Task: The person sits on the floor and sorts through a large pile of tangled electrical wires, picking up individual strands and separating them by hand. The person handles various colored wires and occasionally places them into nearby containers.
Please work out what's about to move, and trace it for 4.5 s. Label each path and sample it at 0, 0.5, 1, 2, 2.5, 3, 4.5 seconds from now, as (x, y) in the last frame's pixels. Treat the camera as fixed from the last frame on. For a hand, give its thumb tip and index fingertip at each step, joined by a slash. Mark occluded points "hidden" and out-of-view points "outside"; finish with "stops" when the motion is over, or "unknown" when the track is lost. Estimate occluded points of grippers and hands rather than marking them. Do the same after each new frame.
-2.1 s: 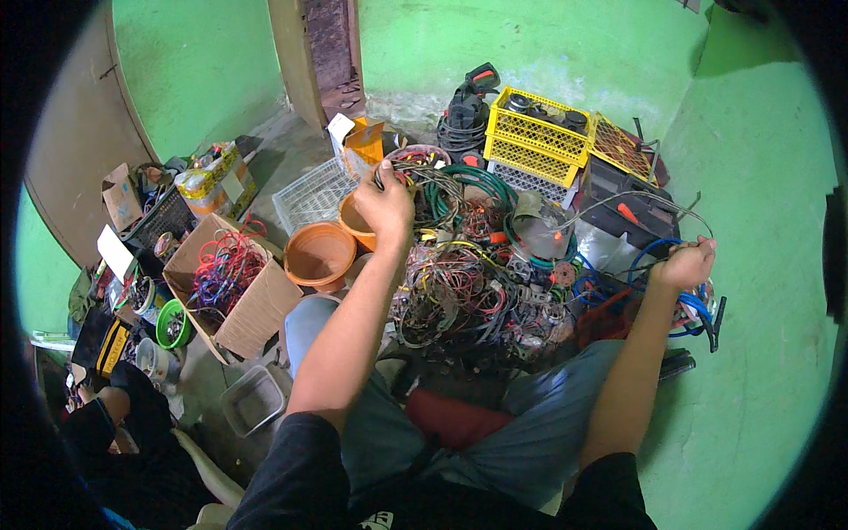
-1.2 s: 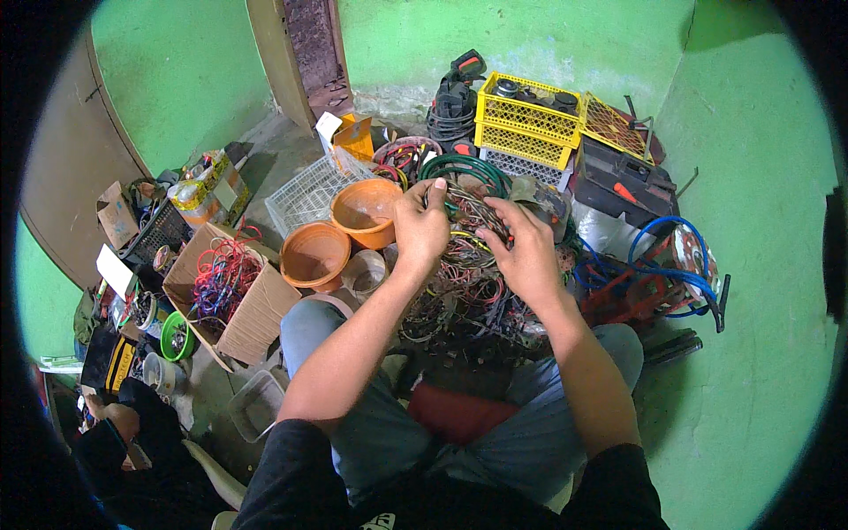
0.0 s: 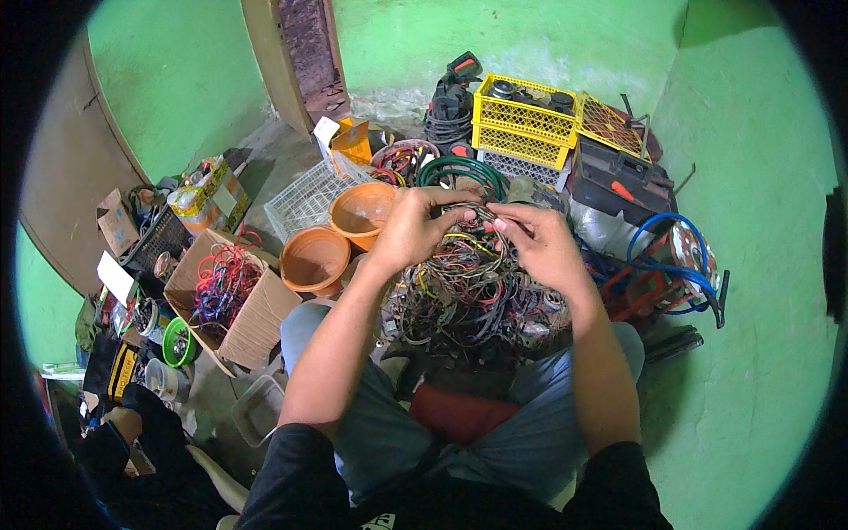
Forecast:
coil of grey-brown wire: (472, 244) (473, 252) (465, 234) (479, 239) (478, 243) (485, 237) (447, 195)
left hand: (472, 215)/(473, 198) (477, 224)/(481, 212) (461, 198)/(461, 190) (476, 211)/(479, 198) (475, 214)/(480, 200) (478, 217)/(483, 201) (424, 170)/(420, 160)
right hand: (499, 227)/(493, 211) (533, 215)/(533, 207) (496, 225)/(482, 221) (503, 230)/(492, 221) (498, 225)/(489, 226) (501, 233)/(490, 221) (586, 190)/(574, 207)

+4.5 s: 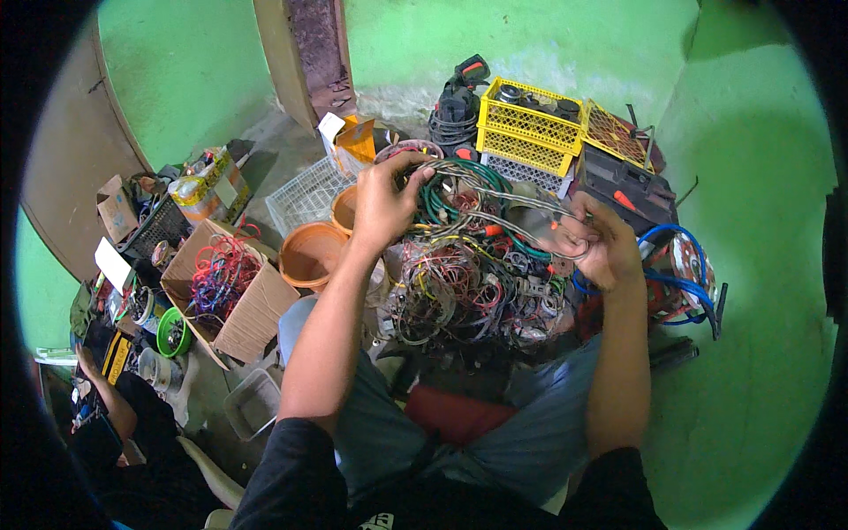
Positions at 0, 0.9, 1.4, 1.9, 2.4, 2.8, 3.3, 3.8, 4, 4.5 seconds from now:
coil of grey-brown wire: (453, 196) (466, 205) (435, 188) (455, 199) (462, 203) (440, 184) (422, 172) (448, 194) (437, 192) (387, 161)
left hand: (430, 170)/(427, 160) (442, 180)/(440, 170) (409, 162)/(407, 154) (425, 168)/(424, 160) (438, 173)/(433, 168) (410, 162)/(408, 155) (395, 144)/(392, 138) (432, 168)/(431, 161) (423, 164)/(422, 158) (351, 137)/(349, 133)
right hand: (591, 197)/(578, 214) (484, 233)/(486, 227) (561, 190)/(548, 203) (648, 194)/(640, 191) (467, 241)/(480, 226) (526, 208)/(527, 206) (671, 205)/(670, 202) (468, 232)/(472, 214) (480, 232)/(478, 218) (692, 203)/(694, 200)

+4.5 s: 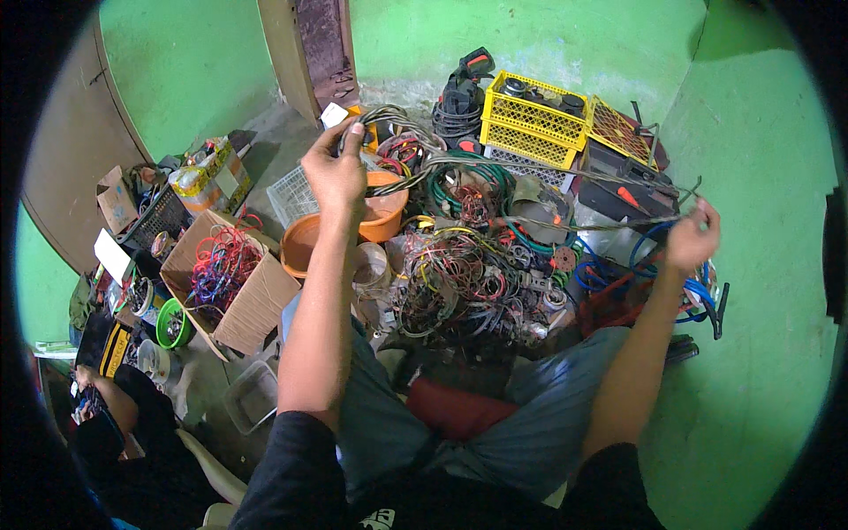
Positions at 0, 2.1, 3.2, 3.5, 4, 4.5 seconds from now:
coil of grey-brown wire: (395, 151) (439, 181) (427, 167) (460, 172) (404, 155) (471, 171)
left hand: (359, 126)/(356, 122) (421, 149)/(418, 145) (402, 138)/(400, 132) (435, 140)/(430, 133) (365, 129)/(363, 126) (446, 138)/(444, 132)
right hand: (698, 202)/(699, 200) (464, 232)/(480, 215) (531, 201)/(537, 195) (494, 220)/(499, 226) (711, 225)/(700, 217) (496, 214)/(499, 205)

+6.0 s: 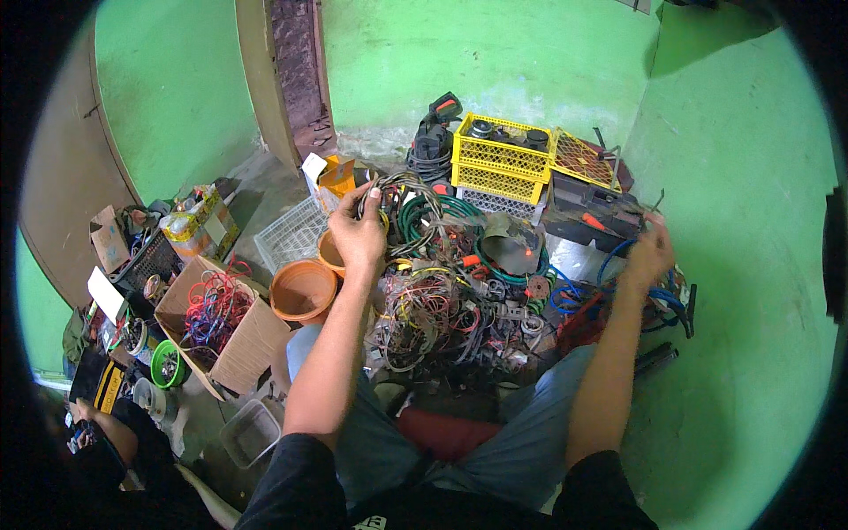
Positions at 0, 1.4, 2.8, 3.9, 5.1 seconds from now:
coil of grey-brown wire: (405, 215) (454, 238) (451, 276) (456, 265) (472, 259)
left hand: (375, 192)/(373, 186) (431, 214)/(437, 207) (463, 265)/(464, 251) (459, 247)/(461, 232) (462, 246)/(465, 229)
right hand: (649, 223)/(642, 212) (521, 236)/(512, 223) (506, 258)/(500, 248) (488, 250)/(476, 253) (482, 258)/(486, 239)

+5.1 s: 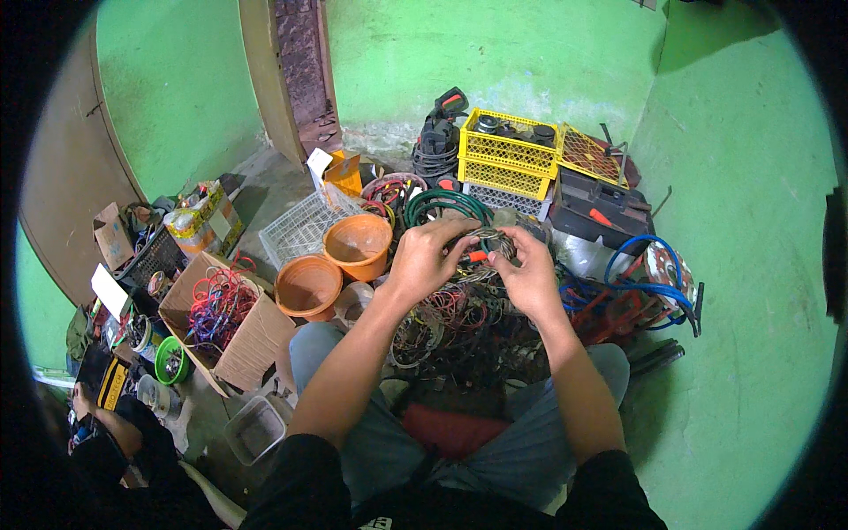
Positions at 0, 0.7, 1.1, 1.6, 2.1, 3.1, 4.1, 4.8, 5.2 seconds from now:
coil of grey-brown wire: (480, 254) (473, 247) (466, 240) (452, 239) (450, 233) (447, 239) (440, 228) (438, 228) (433, 228)
left hand: (470, 241)/(473, 224) (466, 233)/(468, 218) (456, 220)/(454, 207) (439, 213)/(437, 200) (442, 209)/(436, 199) (445, 209)/(441, 195) (427, 200)/(420, 187) (429, 198)/(422, 189) (422, 196)/(414, 190)
right hand: (490, 253)/(493, 234) (516, 235)/(511, 233) (522, 228)/(515, 237) (474, 288)/(473, 265) (540, 232)/(540, 237) (462, 266)/(467, 258) (486, 283)/(475, 255) (450, 273)/(454, 274) (449, 268)/(438, 288)

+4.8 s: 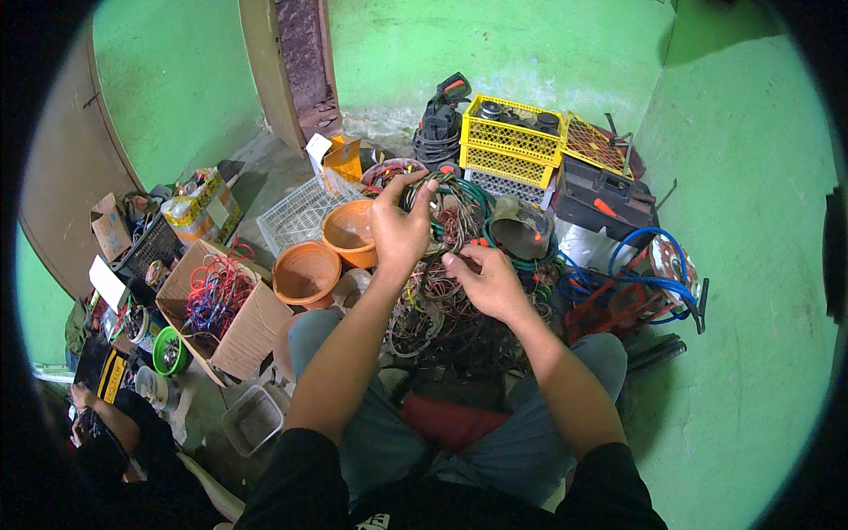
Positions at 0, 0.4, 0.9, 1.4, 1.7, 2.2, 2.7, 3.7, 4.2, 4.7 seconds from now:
coil of grey-brown wire: (440, 215) (435, 214) (420, 207) (413, 204) (439, 211) (432, 216) (394, 197) (403, 195) (398, 198) (451, 212)
left hand: (431, 183)/(425, 173) (424, 181)/(416, 174) (395, 171)/(390, 170) (390, 172)/(385, 168) (412, 179)/(408, 178) (406, 177)/(405, 180) (356, 163)/(358, 168) (363, 158)/(369, 161) (364, 162)/(364, 162) (426, 173)/(424, 173)
right hand: (452, 261)/(456, 262) (451, 256)/(439, 277) (636, 199)/(610, 212) (574, 254)/(569, 255) (487, 245)/(483, 234) (477, 249)/(473, 242) (688, 249)/(691, 243) (575, 200)/(574, 190) (625, 207)/(628, 191) (471, 244)/(468, 232)

